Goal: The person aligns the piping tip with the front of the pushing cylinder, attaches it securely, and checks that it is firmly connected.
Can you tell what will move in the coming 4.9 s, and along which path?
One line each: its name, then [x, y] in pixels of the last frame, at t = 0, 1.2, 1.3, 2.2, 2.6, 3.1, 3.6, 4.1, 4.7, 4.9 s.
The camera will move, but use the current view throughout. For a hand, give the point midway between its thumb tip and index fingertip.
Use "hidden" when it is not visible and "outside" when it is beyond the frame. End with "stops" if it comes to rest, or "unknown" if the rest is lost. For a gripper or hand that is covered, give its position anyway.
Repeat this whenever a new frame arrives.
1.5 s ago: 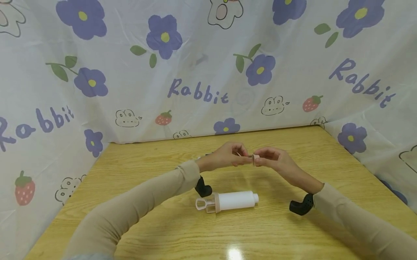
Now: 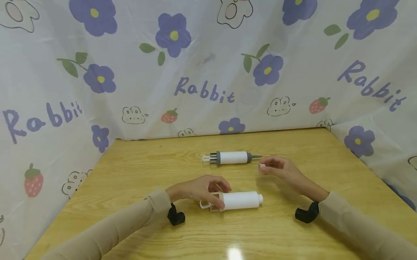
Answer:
white piping cylinder with pink plunger: [236, 201] [231, 178] [230, 177] [235, 177] [235, 175] [236, 175] stops
pink piping tip: [263, 168] [259, 175] [259, 174] [262, 177] [261, 173] stops
left hand: [221, 195] [214, 174] [214, 174] [218, 174] [218, 172] stops

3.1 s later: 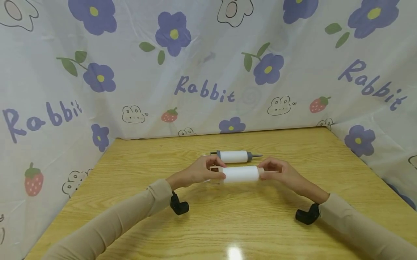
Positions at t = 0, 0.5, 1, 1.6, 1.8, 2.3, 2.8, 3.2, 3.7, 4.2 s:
white piping cylinder with pink plunger: [236, 174] [238, 174] [237, 173] [238, 174] [238, 174] [235, 173] [236, 175] [237, 169] [237, 178] [235, 185]
pink piping tip: [263, 172] [264, 173] [265, 171] [265, 173] [264, 173] [262, 171] [262, 172] [263, 168] [261, 174] [259, 182]
left hand: [219, 171] [221, 171] [220, 170] [221, 171] [221, 171] [218, 171] [220, 172] [217, 166] [218, 179] [216, 185]

